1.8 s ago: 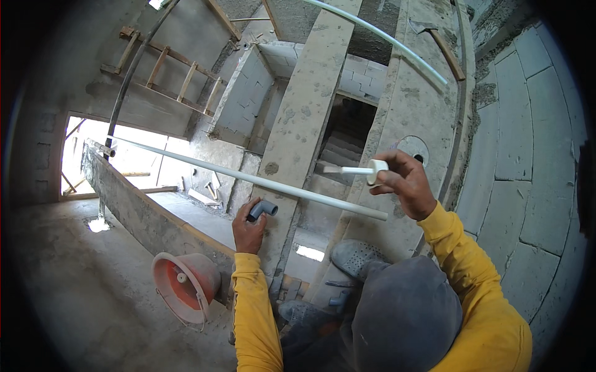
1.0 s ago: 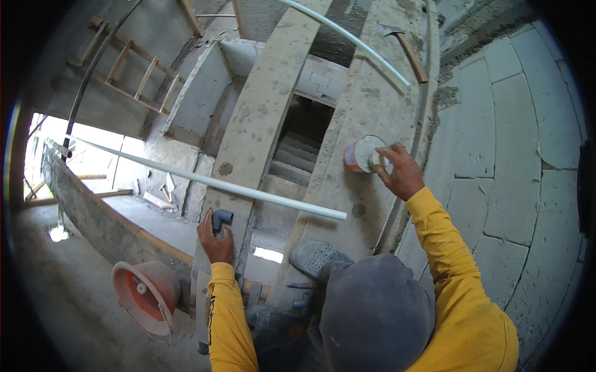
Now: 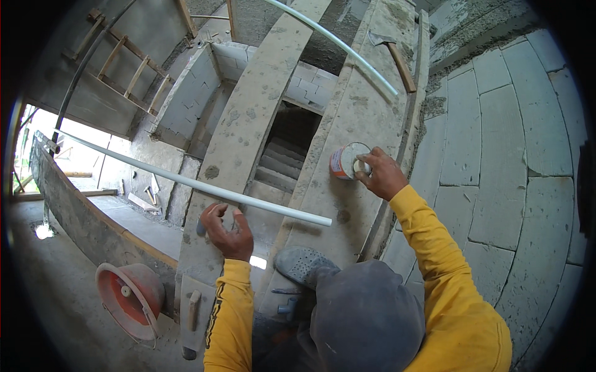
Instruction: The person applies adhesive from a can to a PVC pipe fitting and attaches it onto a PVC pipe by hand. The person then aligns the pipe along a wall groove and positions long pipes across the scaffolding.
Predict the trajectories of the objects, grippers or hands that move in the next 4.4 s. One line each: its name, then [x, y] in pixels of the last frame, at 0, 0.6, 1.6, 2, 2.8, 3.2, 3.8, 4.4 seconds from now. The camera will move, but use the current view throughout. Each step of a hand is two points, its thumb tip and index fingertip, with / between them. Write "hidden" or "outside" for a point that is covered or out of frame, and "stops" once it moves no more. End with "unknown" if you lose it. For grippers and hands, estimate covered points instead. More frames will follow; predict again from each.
white adhesive can cap with brush: [361, 165] [380, 161] [356, 211] [355, 207] [351, 204] [343, 209] [389, 174] [362, 167]
left hand: [234, 212]/[225, 209] [258, 210]/[252, 214] [267, 201]/[266, 208] [266, 204]/[268, 209] [262, 210]/[261, 205] stops
right hand: [362, 174]/[362, 159] [383, 164]/[385, 151] [362, 210]/[359, 201] [359, 208]/[357, 198] [356, 205]/[352, 196] [351, 208]/[347, 198] [386, 181]/[387, 169] [364, 173]/[363, 158]

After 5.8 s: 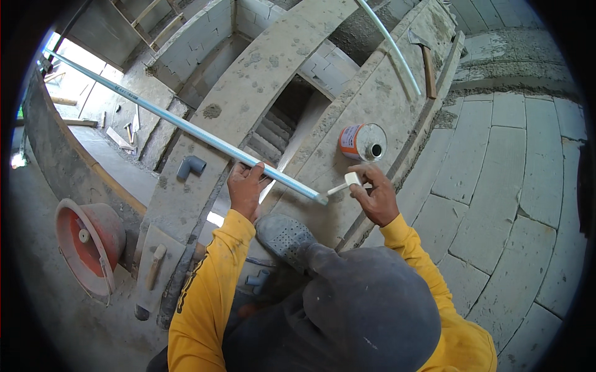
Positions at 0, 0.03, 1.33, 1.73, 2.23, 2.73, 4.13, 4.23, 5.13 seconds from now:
white adhesive can cap with brush: [348, 181] [346, 183] [350, 183] [345, 186] [351, 180] [345, 190] [398, 162] [413, 155] [375, 183]
left hand: [260, 165]/[257, 161] [261, 164]/[257, 161] [267, 163]/[264, 164] [269, 161]/[265, 166] [271, 159]/[269, 169] [272, 157]/[266, 168] [273, 161]/[272, 169] stops
right hand: [353, 187]/[352, 171] [352, 189]/[351, 173] [349, 191]/[349, 175] [351, 190]/[351, 175] [350, 186]/[352, 172] [350, 196]/[350, 181] [399, 168]/[402, 155] [414, 161]/[418, 148] [380, 188]/[378, 174]

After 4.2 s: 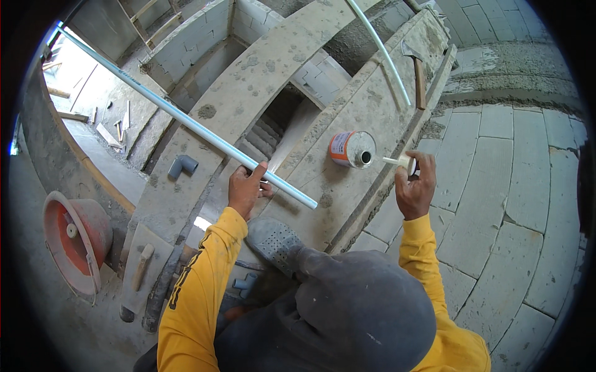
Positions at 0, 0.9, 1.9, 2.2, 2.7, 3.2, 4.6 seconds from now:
gray PVC elbow fitting: [182, 164] [182, 164] [182, 164] [182, 164] [182, 164] [182, 164] [338, 204]
white adhesive can cap with brush: [402, 163] [364, 189] [345, 189] [391, 171] [370, 159] [361, 152] [366, 157]
right hand: [403, 168]/[407, 155] [369, 193]/[368, 180] [348, 192]/[347, 183] [389, 178]/[390, 166] [369, 165]/[372, 150] [349, 153]/[353, 134] [335, 202]/[341, 201]

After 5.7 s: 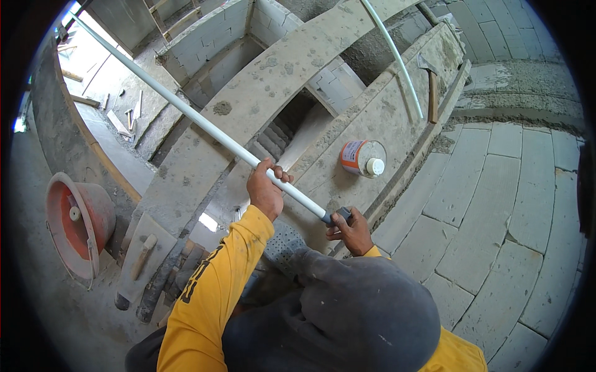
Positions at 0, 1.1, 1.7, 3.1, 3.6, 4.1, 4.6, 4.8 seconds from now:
gray PVC elbow fitting: [341, 218] [339, 219] [333, 227] [329, 214] [329, 231] [323, 231] [321, 230] [314, 217]
long white PVC pipe: [199, 120] [200, 120] [204, 131] [179, 100] [201, 123] [197, 123] [140, 84] [151, 91]
left hand: [268, 159]/[269, 167] [264, 157]/[265, 167] [259, 149]/[257, 168] [248, 122]/[245, 143] [238, 128]/[232, 154] [233, 128]/[228, 154] [239, 136]/[234, 161] [224, 123]/[222, 149]
right hand: [335, 214]/[337, 217] [332, 223]/[337, 215] [323, 235]/[332, 222] [328, 212]/[340, 209] [317, 234]/[326, 231] [307, 243]/[324, 236] [307, 242]/[325, 237] [301, 227]/[313, 219]

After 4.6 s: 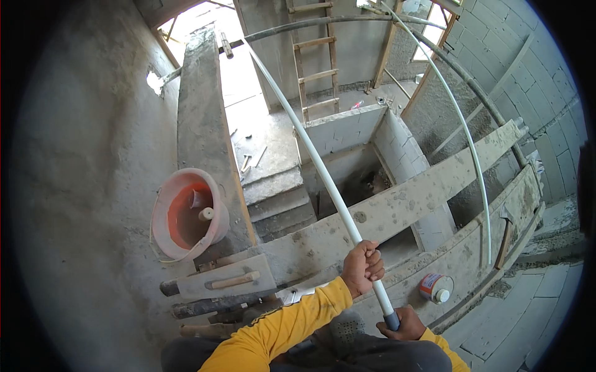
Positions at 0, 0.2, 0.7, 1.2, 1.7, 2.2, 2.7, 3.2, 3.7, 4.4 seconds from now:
gray PVC elbow fitting: [392, 322] [392, 311] [391, 304] [391, 299] [389, 301] [379, 306] [385, 299] [387, 309] [388, 303] [399, 326]
long white PVC pipe: [319, 167] [327, 178] [324, 167] [321, 162] [314, 155] [319, 170] [328, 168] [334, 178] [328, 177] [315, 163]
left hand: [373, 241]/[364, 255] [367, 227]/[359, 244] [369, 220]/[363, 234] [368, 220]/[365, 231] [371, 223]/[366, 240] [363, 229]/[353, 245] [366, 217]/[358, 234] [365, 215]/[358, 232] [365, 218]/[358, 235] [347, 195]/[347, 202]
right hand: [379, 327]/[392, 328] [380, 315]/[390, 313] [384, 306]/[393, 303] [385, 302]/[393, 300] [381, 303]/[390, 304] [375, 312]/[379, 309] [378, 305]/[380, 303] [378, 316]/[382, 313] [370, 309]/[380, 315] [395, 330]/[400, 326]

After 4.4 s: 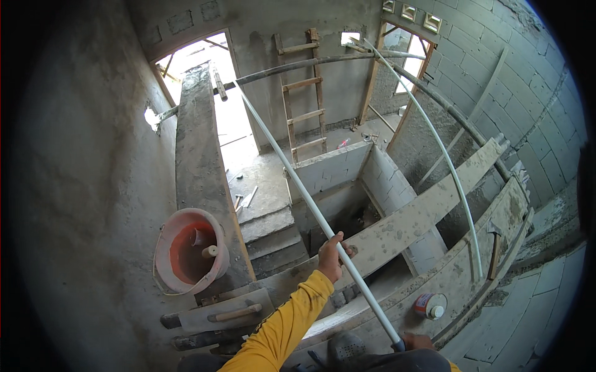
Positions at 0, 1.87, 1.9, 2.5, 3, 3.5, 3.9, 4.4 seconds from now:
long white PVC pipe: [312, 206] [449, 38] [448, 25] hidden outside hidden hidden hidden
left hand: [341, 234]/[342, 240] [541, 58]/[556, 88] unknown
right hand: [395, 351]/[400, 347] outside outside unknown

